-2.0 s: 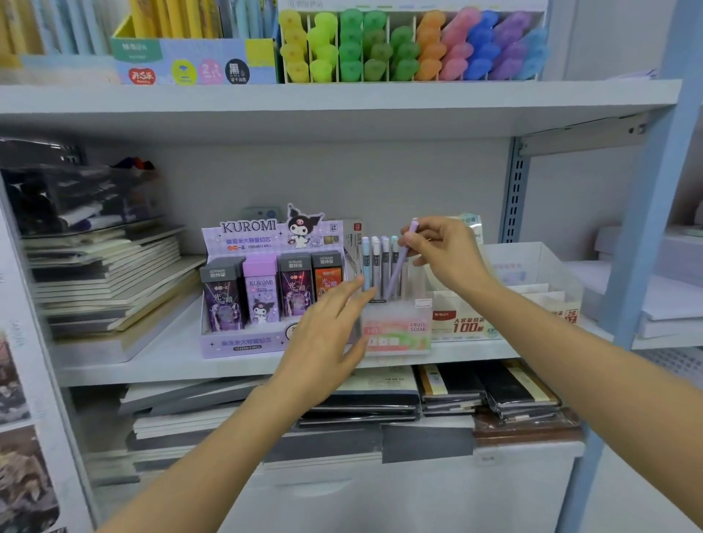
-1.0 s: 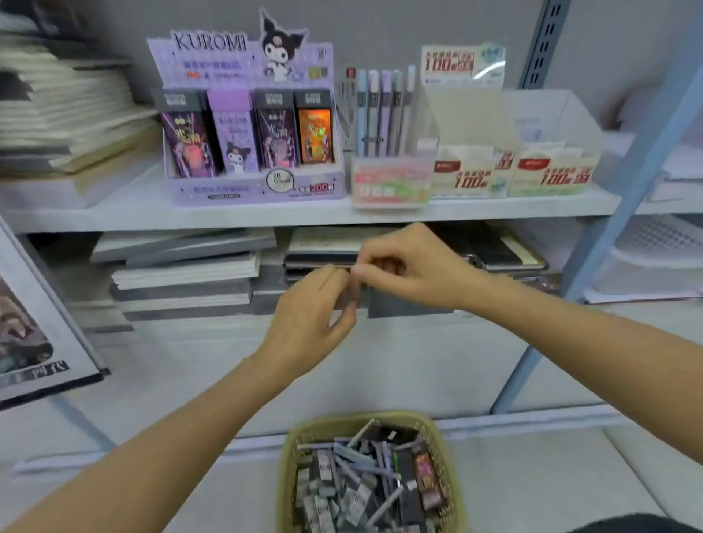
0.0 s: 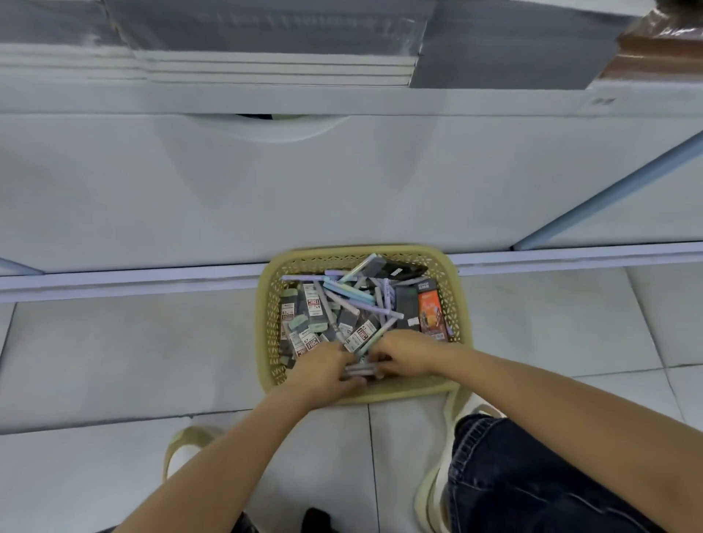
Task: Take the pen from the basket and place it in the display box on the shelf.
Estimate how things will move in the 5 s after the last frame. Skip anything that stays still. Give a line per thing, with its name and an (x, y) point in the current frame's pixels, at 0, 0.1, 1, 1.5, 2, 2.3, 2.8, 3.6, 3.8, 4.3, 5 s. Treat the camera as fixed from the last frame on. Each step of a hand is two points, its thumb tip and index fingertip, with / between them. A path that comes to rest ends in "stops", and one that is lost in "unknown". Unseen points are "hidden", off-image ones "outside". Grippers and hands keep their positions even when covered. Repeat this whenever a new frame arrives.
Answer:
mint green pen: hidden hidden hidden (388, 289) (369, 277) (374, 272) (360, 254) (474, 92) hidden hidden hidden
light blue pen: hidden hidden hidden hidden (346, 295) (347, 296) (303, 269) outside hidden hidden hidden
gray-blue pen with white cap: hidden hidden hidden hidden (334, 302) (334, 298) (296, 274) (247, 57) outside hidden hidden
purple pen: hidden hidden hidden hidden hidden hidden hidden (154, 113) outside hidden hidden
gray pen with white cap: hidden hidden (291, 291) (306, 291) (303, 278) (296, 276) (287, 264) outside hidden hidden hidden
left hand: (363, 373)/(350, 364) (367, 363)/(353, 355) (299, 305)/(299, 320) (322, 304)/(327, 315) (320, 283)/(330, 295) (301, 288)/(316, 299) (319, 273)/(313, 292) outside/(240, 1) unknown
right hand: (373, 368)/(375, 367) (364, 358)/(367, 357) (343, 308)/(358, 312) (367, 285)/(363, 290) (336, 286)/(331, 296) (341, 275)/(335, 284) (335, 268)/(329, 269) (452, 133)/(386, 58) unknown

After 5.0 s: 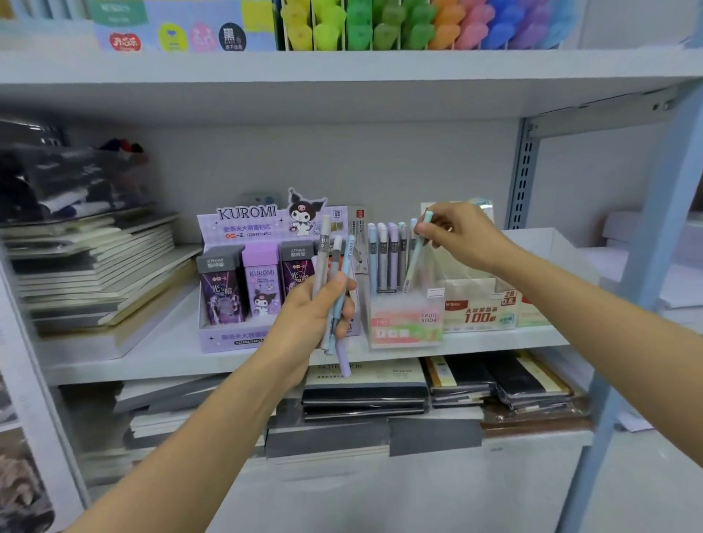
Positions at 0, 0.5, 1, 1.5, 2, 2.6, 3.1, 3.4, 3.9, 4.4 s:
mint green pen: (417, 251) (408, 260) stops
light blue pen: (342, 280) (347, 280) (356, 277) (396, 255) (405, 257) (411, 294) (435, 234) (423, 253) (416, 260) (417, 272)
gray-blue pen with white cap: (332, 286) (337, 285) (343, 284) (353, 292) (332, 261) (373, 270) (362, 273) (358, 282) (361, 285) (376, 281)
purple pen: (339, 343) (344, 345) (348, 345) (356, 357) (355, 329) (372, 339) (363, 333) (358, 337) (356, 340) (361, 352)
gray pen with white cap: (322, 262) (326, 263) (333, 259) (341, 262) (305, 245) (355, 247) (337, 246) (339, 254) stops
left hand: (342, 270)/(355, 285) (346, 273)/(360, 287) (354, 270)/(369, 287) (364, 274)/(375, 289) (343, 250)/(357, 258) (396, 269)/(388, 280) (363, 251)/(369, 272) (365, 260)/(379, 274) (368, 266)/(383, 272) (377, 266)/(387, 278)
right hand: (416, 224)/(419, 235) (400, 218)/(410, 222) (401, 208)/(410, 212) (424, 208)/(424, 210) (420, 275)/(401, 284) (391, 241)/(391, 237) (448, 197)/(443, 189) (427, 218)/(422, 213) (413, 230)/(415, 223) (394, 236)/(387, 233)

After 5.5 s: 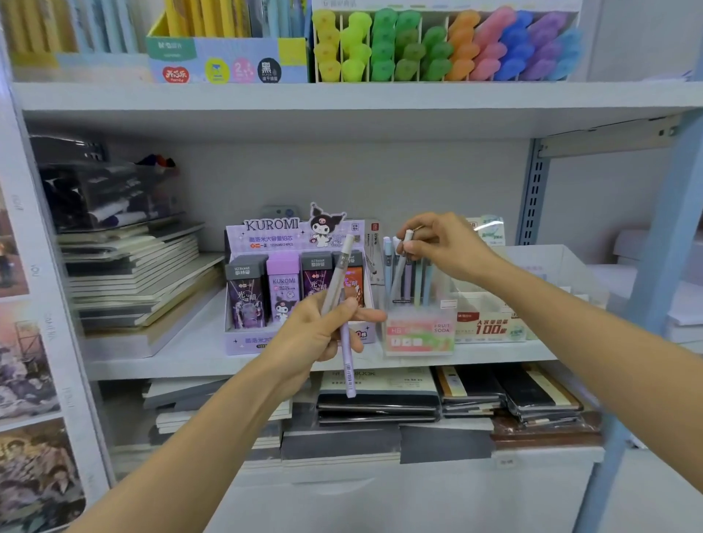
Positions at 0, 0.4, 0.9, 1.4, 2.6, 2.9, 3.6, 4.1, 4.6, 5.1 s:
purple pen: (346, 346) (345, 326) (371, 314) (416, 241) (406, 274) stops
pale pink pen: (338, 280) (335, 280) (350, 277) (336, 269) (369, 282) (381, 290) (427, 254) (419, 273) (411, 272) (415, 275)
gray pen with white cap: (334, 280) (325, 279) (340, 273) (329, 267) (360, 279) (371, 283) (370, 292) (370, 298) (373, 300) (434, 237)
left hand: (356, 296)/(360, 303) (360, 293)/(361, 298) (374, 283)/(383, 291) (350, 274)/(372, 274) (371, 294)/(385, 304) (381, 291)/(398, 299) (372, 280)/(379, 277) (372, 289)/(378, 283) (376, 290)/(383, 284) (392, 284)/(390, 261)
right hand: (404, 243)/(398, 233) (393, 251)/(390, 241) (385, 259)/(377, 266) (448, 190)/(444, 194) (392, 228)/(380, 233) (387, 250)/(379, 246) (451, 204)/(441, 203) (416, 240)/(412, 235) (410, 232)/(409, 230) (457, 198)/(446, 201)

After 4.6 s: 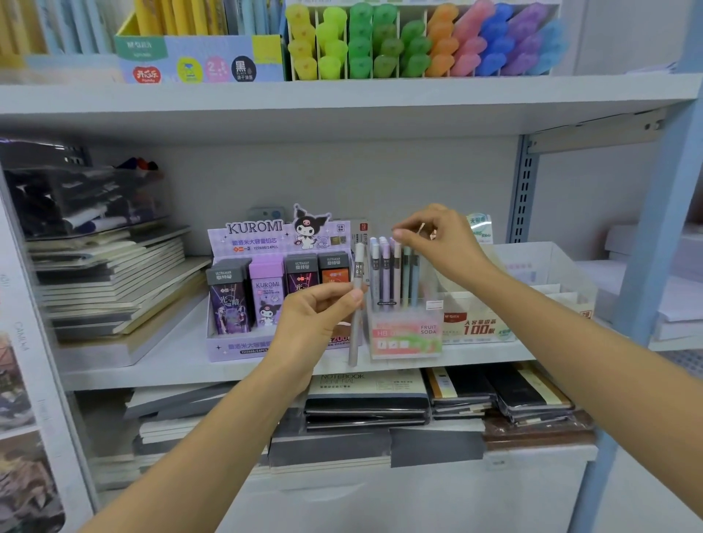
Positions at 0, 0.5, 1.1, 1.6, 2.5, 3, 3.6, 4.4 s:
gray pen with white cap: (356, 303) (418, 237) (414, 268) (409, 273) hidden hidden hidden hidden
left hand: (359, 292)/(366, 286) (374, 286)/(373, 262) (388, 336)/(389, 283) (386, 338)/(389, 283) outside outside outside outside
right hand: (394, 233)/(394, 230) (440, 196)/(429, 200) (422, 234)/(416, 237) (412, 242)/(408, 228) outside outside outside outside

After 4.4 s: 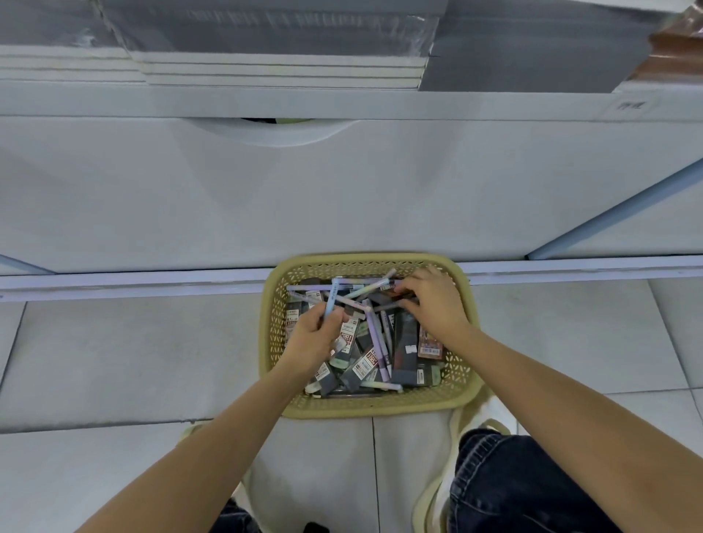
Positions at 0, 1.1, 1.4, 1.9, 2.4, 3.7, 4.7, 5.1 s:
dark lead case with purple label: (405, 347) (405, 347) (405, 347) (405, 347) (405, 358) (47, 186) hidden hidden
dark lead case with orange label: hidden (331, 331) (325, 333) (346, 333) (335, 336) outside hidden hidden
light blue and pale pen bunch: (332, 300) (315, 305) (310, 307) (334, 302) (321, 308) outside hidden hidden
left hand: (339, 308)/(345, 319) (330, 313)/(333, 319) (327, 316)/(330, 317) (356, 312)/(367, 308) (343, 315)/(349, 306) outside unknown
right hand: (397, 299)/(395, 286) (395, 303)/(399, 302) (373, 295)/(375, 293) (378, 297)/(376, 296) (399, 345)/(398, 314) (91, 115)/(104, 133) unknown

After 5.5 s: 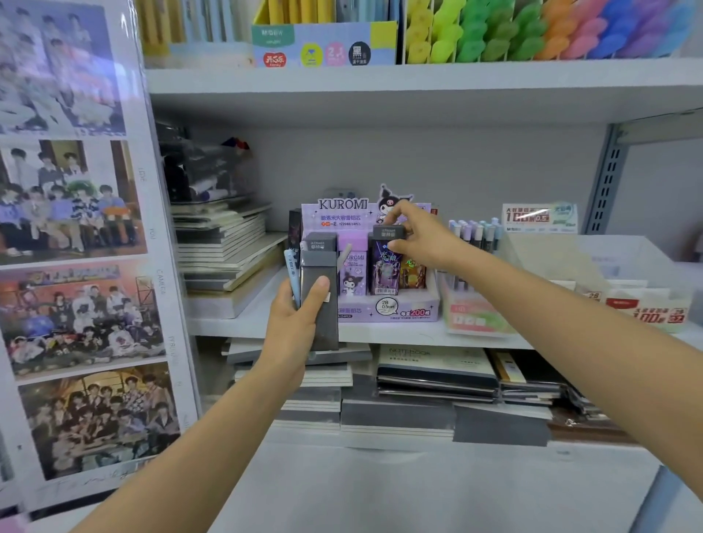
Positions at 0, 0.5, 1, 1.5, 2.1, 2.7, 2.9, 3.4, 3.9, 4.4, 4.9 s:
dark lead case with orange label: (321, 298) (329, 307) (375, 301) (410, 287) (426, 247) (415, 261) (418, 260) (414, 263) (420, 262) stops
light blue and pale pen bunch: (294, 281) (303, 286) (339, 286) (350, 286) (349, 275) (345, 278) (349, 277) (351, 281) (358, 272) (335, 256) (414, 259)
gray pen: (342, 262) (354, 265) (363, 274) (373, 283) (372, 269) (371, 273) (372, 273) (370, 281) (381, 269) (409, 260) (470, 318)
left hand: (323, 274)/(323, 271) (334, 281)/(334, 275) (358, 278)/(370, 287) (367, 291)/(357, 265) (366, 276)/(376, 287) (364, 281)/(371, 288) (363, 279)/(372, 287) (361, 286)/(371, 292) (369, 275)/(384, 283) (387, 254)/(384, 253) (466, 282)/(456, 279)
right hand: (390, 247)/(387, 229) (385, 233)/(382, 222) (387, 256)/(382, 257) (421, 256)/(412, 229) (433, 225)/(426, 209) (413, 242)/(403, 230) (418, 240)/(409, 228) (413, 243)/(406, 229) (396, 221)/(389, 215) (456, 285)/(444, 281) (455, 254)/(450, 247)

